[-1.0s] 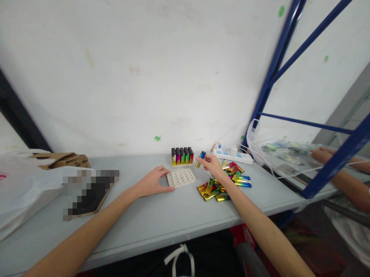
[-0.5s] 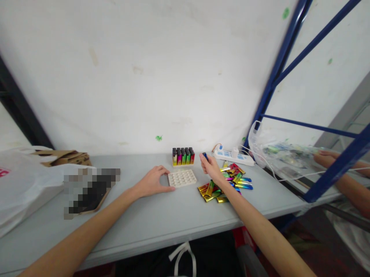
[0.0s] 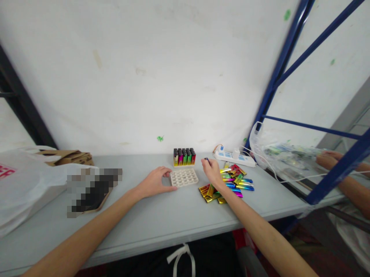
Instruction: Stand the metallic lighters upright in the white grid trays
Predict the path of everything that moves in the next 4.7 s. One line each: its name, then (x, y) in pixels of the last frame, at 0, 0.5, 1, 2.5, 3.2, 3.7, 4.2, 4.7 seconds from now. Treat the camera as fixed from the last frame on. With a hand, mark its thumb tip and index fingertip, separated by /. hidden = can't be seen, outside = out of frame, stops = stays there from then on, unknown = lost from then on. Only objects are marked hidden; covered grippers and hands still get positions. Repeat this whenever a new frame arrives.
blue and gold lighter: (208, 162) (208, 163) (198, 164) (184, 167) (174, 166) stops
silver and gold lighter: hidden hidden hidden hidden hidden (220, 165) (193, 163) (188, 165)
left hand: (176, 189)/(172, 175) (177, 188)/(173, 175) (178, 187)/(174, 172) (183, 188)/(182, 169) (177, 185)/(174, 174) (179, 185)/(174, 178) stops
right hand: (202, 159)/(206, 168) (201, 160)/(205, 169) (194, 163)/(194, 167) (184, 169)/(185, 169) (203, 162)/(198, 161) (220, 168)/(219, 167) (189, 154)/(190, 163) (185, 162)/(193, 171)

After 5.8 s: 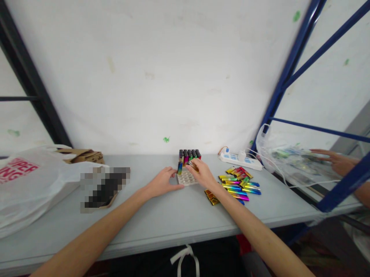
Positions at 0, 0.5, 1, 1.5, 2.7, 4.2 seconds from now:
silver and gold lighter: (192, 165) (183, 169) (184, 171) (180, 171) stops
silver and gold lighter: hidden hidden hidden (229, 169) (198, 159) (189, 173)
right hand: (187, 166)/(190, 169) (183, 169)/(189, 174) (188, 164)/(194, 168) (225, 170)/(227, 169) (194, 153)/(195, 162) (186, 168)/(191, 174)

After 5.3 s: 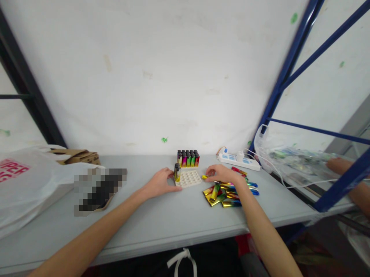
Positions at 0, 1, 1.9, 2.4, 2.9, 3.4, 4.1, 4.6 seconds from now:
silver and gold lighter: (206, 176) (203, 168) (201, 166) (199, 166) (185, 175) (179, 179) stops
red and gold lighter: hidden hidden hidden hidden hidden hidden (220, 176) (204, 165)
right hand: (207, 180)/(207, 176) (200, 159)/(199, 167) (196, 164)/(202, 172) (193, 164)/(198, 171) (184, 173)/(189, 179) (178, 179)/(183, 178) (218, 170)/(221, 167) (200, 162)/(199, 161)

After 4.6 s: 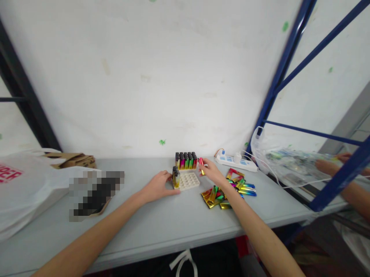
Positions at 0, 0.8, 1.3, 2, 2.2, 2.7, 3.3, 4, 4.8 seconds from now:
red and gold lighter: (202, 167) (195, 171) (195, 173) (185, 179) (181, 183) (177, 181) (178, 181) (175, 182) (177, 182)
right hand: (198, 164)/(197, 163) (189, 168)/(192, 177) (189, 170)/(193, 177) (181, 175)/(187, 183) (179, 181)/(182, 187) (175, 185)/(180, 185) (175, 186)/(181, 187) (176, 189)/(181, 189) (178, 190)/(181, 191)

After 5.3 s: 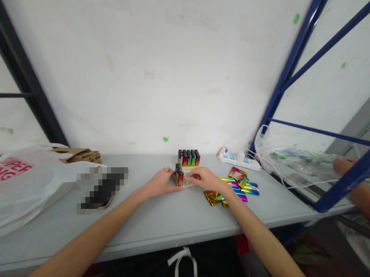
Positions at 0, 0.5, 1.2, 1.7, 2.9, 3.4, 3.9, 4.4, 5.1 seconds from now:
red and gold lighter: hidden (234, 170) (202, 154) (198, 166) (182, 168) (180, 172) stops
red and gold lighter: hidden hidden (229, 172) (229, 172) (229, 172) (229, 172) (231, 170) (207, 154) (201, 161)
left hand: (183, 189)/(177, 179) (181, 188)/(175, 180) (175, 191)/(171, 183) stops
right hand: (187, 179)/(189, 182) (238, 171)/(235, 170) (200, 146)/(198, 156) (195, 158)/(199, 169) (184, 167)/(184, 164) (184, 172)/(181, 168) (230, 167)/(232, 167) (204, 153)/(201, 155) (196, 158)/(200, 166)

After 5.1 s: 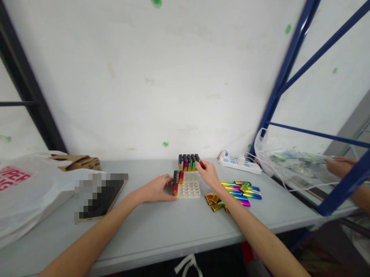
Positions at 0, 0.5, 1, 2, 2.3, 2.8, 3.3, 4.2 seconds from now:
red and gold lighter: (202, 165) (201, 167) (194, 181) (182, 180) stops
green and gold lighter: hidden hidden hidden hidden (234, 181) (214, 163) (199, 167) (199, 172)
right hand: (196, 162)/(201, 170) (195, 163)/(200, 172) (186, 174)/(192, 180) (203, 173)/(203, 176) (228, 184)/(228, 184) (212, 159)/(218, 166) (192, 166)/(197, 174) (194, 169)/(197, 177)

